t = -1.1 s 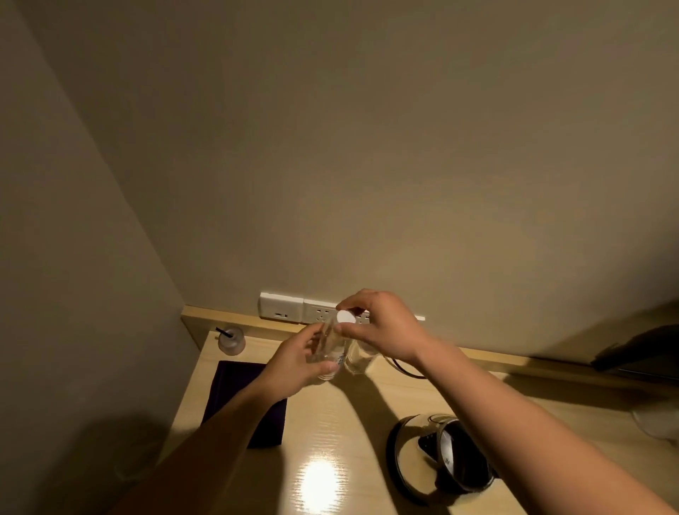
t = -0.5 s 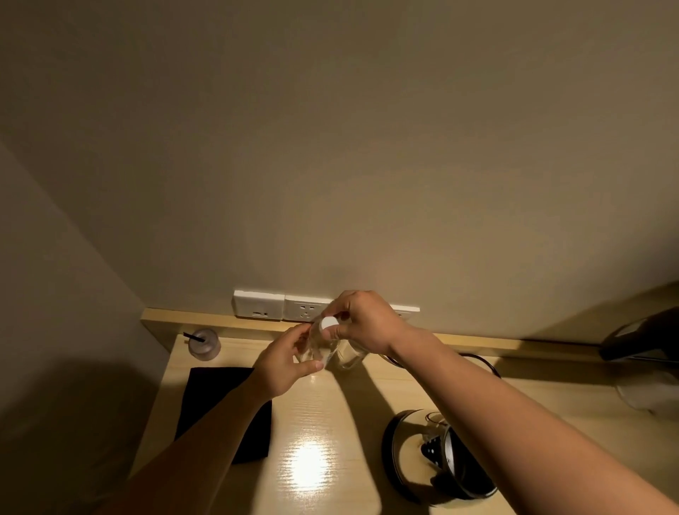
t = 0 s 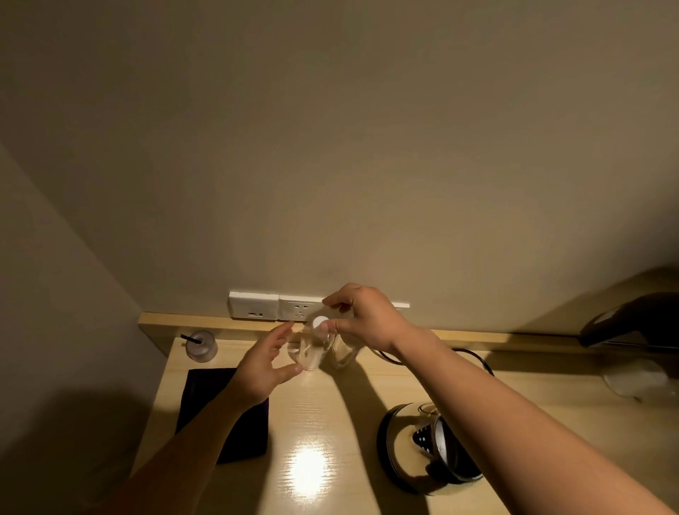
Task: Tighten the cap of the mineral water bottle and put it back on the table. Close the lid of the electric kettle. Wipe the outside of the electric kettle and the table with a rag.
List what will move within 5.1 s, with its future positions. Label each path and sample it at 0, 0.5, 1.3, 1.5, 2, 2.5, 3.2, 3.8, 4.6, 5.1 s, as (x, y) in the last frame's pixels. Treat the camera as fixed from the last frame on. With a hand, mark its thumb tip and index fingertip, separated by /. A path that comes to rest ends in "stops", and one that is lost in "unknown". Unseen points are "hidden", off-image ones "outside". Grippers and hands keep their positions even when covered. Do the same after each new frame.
steel electric kettle with black lid: (433, 449) (433, 449) (437, 445) (434, 445) (431, 448) (447, 443) (447, 443) (447, 443) (447, 443) (441, 447)
purple rag: (221, 412) (221, 412) (221, 412) (221, 412) (221, 412) (221, 412) (231, 410) (255, 415) (415, 376) (433, 391)
left hand: (301, 370)/(291, 323) (397, 475)/(377, 401) (453, 494)/(427, 408) (449, 493)/(422, 407) (440, 491)/(419, 404) (300, 444)/(287, 423) (207, 409)/(180, 412) (220, 416)/(243, 409) (415, 368)/(421, 365) (444, 392)/(444, 401)
right hand: (321, 328)/(325, 302) (552, 420)/(531, 373) (481, 481)/(463, 403) (465, 478)/(445, 411) (461, 473)/(441, 406) (361, 449)/(356, 402) (257, 400)/(268, 406) (287, 389)/(293, 393) (494, 405)/(494, 399) (469, 455)/(464, 416)

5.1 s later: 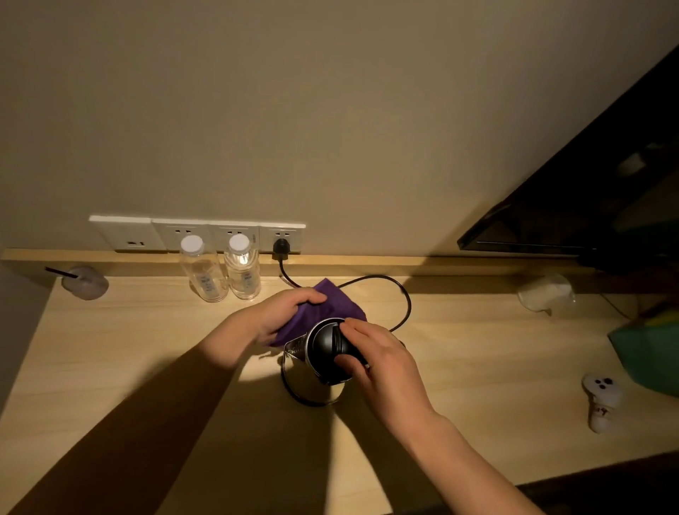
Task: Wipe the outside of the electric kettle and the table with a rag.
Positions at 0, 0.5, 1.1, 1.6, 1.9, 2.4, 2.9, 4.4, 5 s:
steel electric kettle with black lid: (326, 359) (324, 359) (323, 360) (327, 359) (326, 359) (330, 356) (332, 355) (341, 351) (341, 351)
purple rag: (321, 308) (326, 310) (323, 308) (285, 338) (289, 335) (294, 327) (292, 335) (151, 415) (98, 351)
left hand: (327, 305)/(331, 315) (334, 303)/(337, 319) (329, 306)/(336, 320) (284, 337)/(302, 328) (283, 327)/(303, 325) (287, 327)/(293, 328) (286, 340)/(298, 332) (88, 389)/(147, 352) (64, 343)/(76, 319)
right hand: (340, 359)/(341, 325) (341, 355)/(340, 320) (340, 356)/(338, 320) (335, 358)/(323, 322) (325, 355)/(329, 321) (314, 345)/(343, 331) (313, 341)/(341, 333) (198, 348)/(179, 365) (137, 324)/(135, 333)

